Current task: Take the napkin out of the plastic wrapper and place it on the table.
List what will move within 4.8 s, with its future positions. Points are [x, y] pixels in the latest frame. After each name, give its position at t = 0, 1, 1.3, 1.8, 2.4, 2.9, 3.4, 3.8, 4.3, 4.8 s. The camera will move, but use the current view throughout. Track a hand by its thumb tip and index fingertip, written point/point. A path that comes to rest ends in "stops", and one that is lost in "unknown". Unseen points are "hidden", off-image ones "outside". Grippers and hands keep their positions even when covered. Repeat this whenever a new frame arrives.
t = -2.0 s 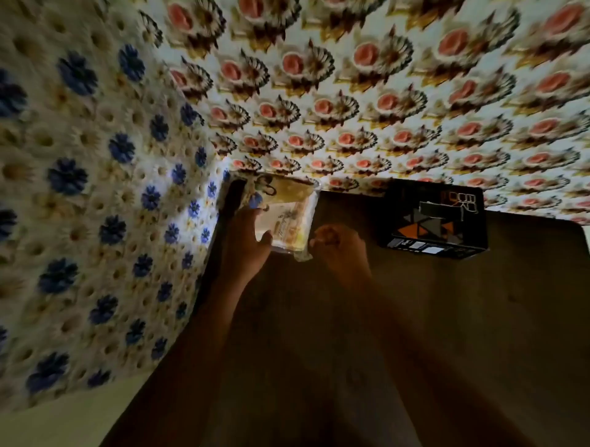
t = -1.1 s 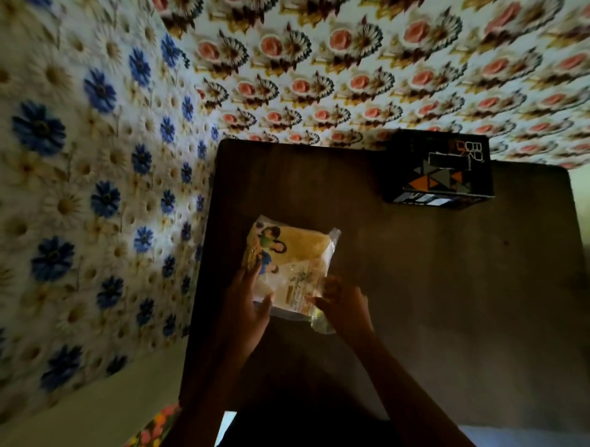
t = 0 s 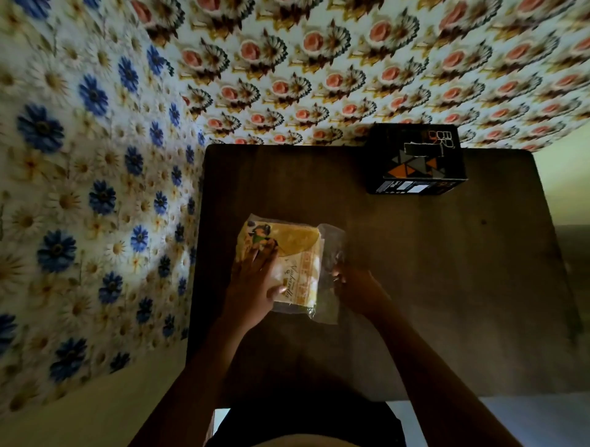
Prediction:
clear and yellow plastic wrapper: [289, 267] [295, 268] [293, 264] [293, 264] [291, 265] [290, 264] [287, 264] [289, 265] [261, 266] [268, 266]
stack of white napkins with orange border: [283, 266] [289, 266] [289, 265] [289, 264] [288, 264] [285, 263] [282, 263] [284, 264] [307, 275] [327, 275]
left hand: [285, 287]/[274, 246] [288, 287]/[277, 247] [287, 288]/[278, 247] [276, 277]/[250, 240] [273, 277]/[251, 242] [273, 279]/[252, 243] [269, 274]/[254, 248] [241, 251]/[237, 242] [224, 255]/[227, 252] [272, 275]/[260, 252]
right hand: [335, 284]/[332, 275] [348, 263]/[338, 261] [322, 272]/[324, 272] [309, 267]/[318, 262] [305, 263]/[317, 261] [288, 266]/[309, 256] [290, 270]/[310, 255] [287, 267]/[308, 251] [318, 286]/[324, 270] [330, 279]/[337, 262]

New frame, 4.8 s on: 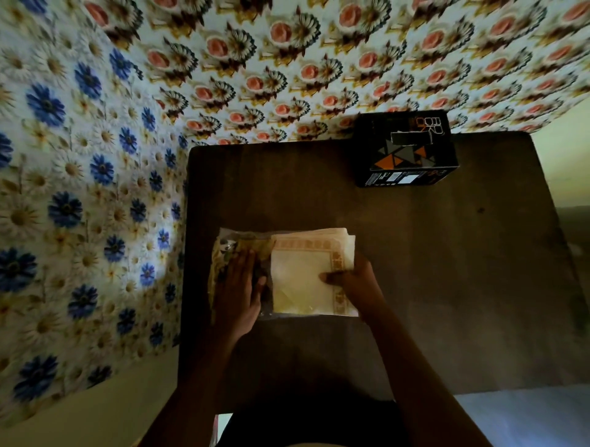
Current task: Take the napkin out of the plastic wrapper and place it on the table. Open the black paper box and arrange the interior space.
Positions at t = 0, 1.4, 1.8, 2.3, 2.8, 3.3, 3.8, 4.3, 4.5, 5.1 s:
stack of white napkins with orange border: [313, 274] [394, 283] [398, 288] [413, 276] stops
black paper box with triangle pattern: [406, 148] [406, 148] [406, 148] [406, 148] [409, 148] [458, 204] stops
left hand: [261, 277]/[250, 253] [289, 297]/[272, 268] [324, 288]/[314, 266] [388, 207]/[374, 188] [401, 158]/[373, 138] [460, 217]/[448, 202] [460, 220]/[446, 210] [461, 220]/[449, 211] [461, 221]/[435, 204] [462, 218]/[449, 210]
right hand: [319, 277]/[327, 259] [395, 285]/[397, 275] [409, 282]/[420, 268] [447, 217]/[448, 208] [455, 152]/[456, 143] [518, 215]/[509, 207] [512, 216]/[512, 208] [511, 217]/[506, 210] [512, 213]/[508, 207] [528, 215]/[521, 217]

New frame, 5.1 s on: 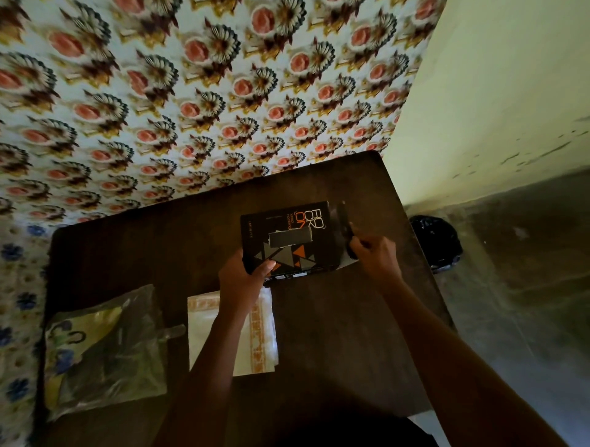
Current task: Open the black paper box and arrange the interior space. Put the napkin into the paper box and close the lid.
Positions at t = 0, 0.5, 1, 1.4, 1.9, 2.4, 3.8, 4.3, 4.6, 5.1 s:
stack of white napkins with orange border: [217, 329] [217, 329] [217, 329] [217, 329] [217, 329] [217, 329] [217, 329] [217, 329] [227, 335] [230, 337]
black paper box with triangle pattern: [291, 243] [290, 241] [294, 234] [292, 232] [280, 233] [280, 230] [214, 234] [198, 245] stops
left hand: [274, 261]/[262, 254] [272, 261]/[263, 255] [278, 231]/[266, 215] [292, 230]/[265, 220] [241, 238]/[236, 215] [255, 241]/[235, 227] [201, 254]/[173, 228] [190, 317]/[180, 296] [216, 336]/[191, 329] [226, 340]/[207, 330]
right hand: [356, 240]/[346, 243] [364, 243]/[369, 227] [349, 259]/[378, 213] [306, 277]/[338, 230] [321, 249]/[286, 217] [308, 240]/[328, 190] [248, 248]/[268, 220] [281, 288]/[298, 274] [261, 327]/[272, 311] [252, 334]/[267, 323]

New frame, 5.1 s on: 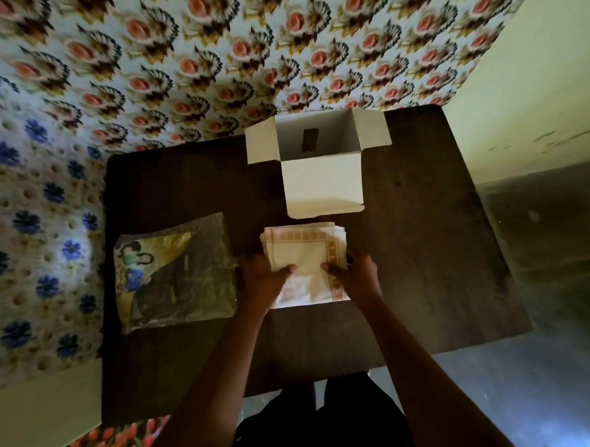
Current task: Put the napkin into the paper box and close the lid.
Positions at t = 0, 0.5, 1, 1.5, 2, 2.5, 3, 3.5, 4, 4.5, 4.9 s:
stack of white napkins with orange border: [305, 265] [310, 279] [314, 290] [314, 206] [321, 75] [319, 71] [316, 89] [321, 88] [327, 79] [329, 97] [333, 106]
left hand: [300, 267]/[274, 261] [295, 287]/[278, 253] [291, 287]/[286, 261] [292, 218]/[271, 177] [299, 116]/[271, 76] [307, 113]/[276, 88] [302, 138]/[282, 112] [308, 145]/[277, 102] [310, 128]/[283, 83] [307, 141]/[281, 105] [307, 144]/[296, 114]
right hand: [323, 265]/[334, 258] [331, 283]/[339, 261] [342, 297]/[339, 272] [331, 219]/[344, 184] [338, 127]/[353, 84] [337, 118]/[348, 115] [341, 146]/[345, 102] [341, 142]/[348, 115] [334, 127]/[352, 95] [336, 141]/[348, 104] [337, 146]/[344, 115]

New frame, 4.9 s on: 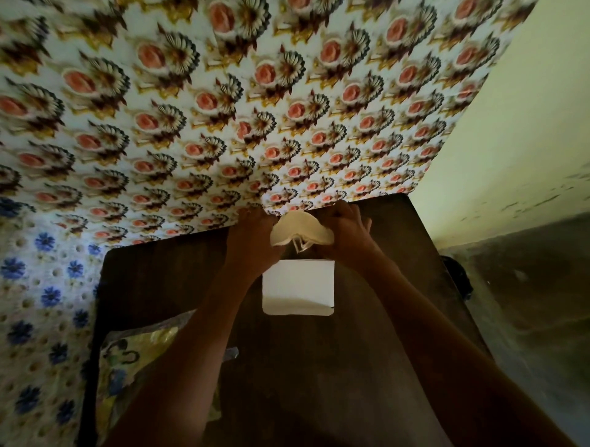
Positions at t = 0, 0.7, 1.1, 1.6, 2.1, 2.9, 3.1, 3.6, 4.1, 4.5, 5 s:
stack of white napkins with orange border: [301, 230] [304, 247] [304, 247] [304, 247] hidden hidden hidden [336, 270] [315, 259] [286, 221] [282, 220]
black paper box with triangle pattern: [299, 260] [302, 261] [307, 263] [307, 264] [310, 260] [300, 255] [302, 257] [352, 284] [313, 262] [284, 229] [281, 228]
left hand: [285, 248]/[274, 223] [271, 243]/[247, 216] [283, 247]/[278, 236] [273, 297]/[280, 256] [277, 263]/[277, 230] [275, 245]/[269, 222] [275, 244]/[267, 231] [340, 281]/[310, 270] [303, 291]/[272, 265] [266, 251]/[243, 231] [261, 255]/[241, 241]
right hand: [310, 251]/[316, 222] [332, 240]/[346, 214] [328, 239]/[335, 213] [344, 277]/[318, 242] [332, 258]/[329, 220] [325, 251]/[316, 217] [327, 248]/[324, 215] [402, 264]/[388, 252] [347, 257]/[345, 239] [311, 227]/[315, 208] [314, 228]/[324, 214]

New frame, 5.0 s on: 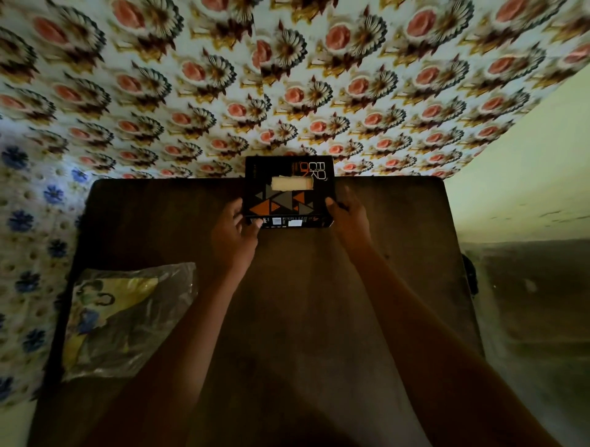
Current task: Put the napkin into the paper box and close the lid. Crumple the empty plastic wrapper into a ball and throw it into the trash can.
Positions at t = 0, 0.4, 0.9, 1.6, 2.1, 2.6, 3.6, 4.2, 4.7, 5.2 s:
clear and yellow plastic wrapper: [126, 320] [126, 320] [126, 320] [135, 325] [154, 333] [163, 328] [173, 341] [210, 356] [384, 421] outside
left hand: [260, 220]/[240, 199] [214, 287]/[209, 271] [108, 361]/[60, 364] [147, 341]/[127, 317] [142, 336]/[130, 313] [161, 349]/[153, 325] [171, 340]/[163, 330] [202, 359]/[198, 350] [366, 412]/[370, 397] outside
right hand: [327, 200]/[343, 186] [293, 272]/[294, 264] [179, 312]/[193, 279] [162, 330]/[147, 315] [191, 359]/[182, 346] [193, 330]/[193, 319] [184, 350]/[181, 320] [224, 365]/[230, 345] [395, 433]/[409, 425] outside

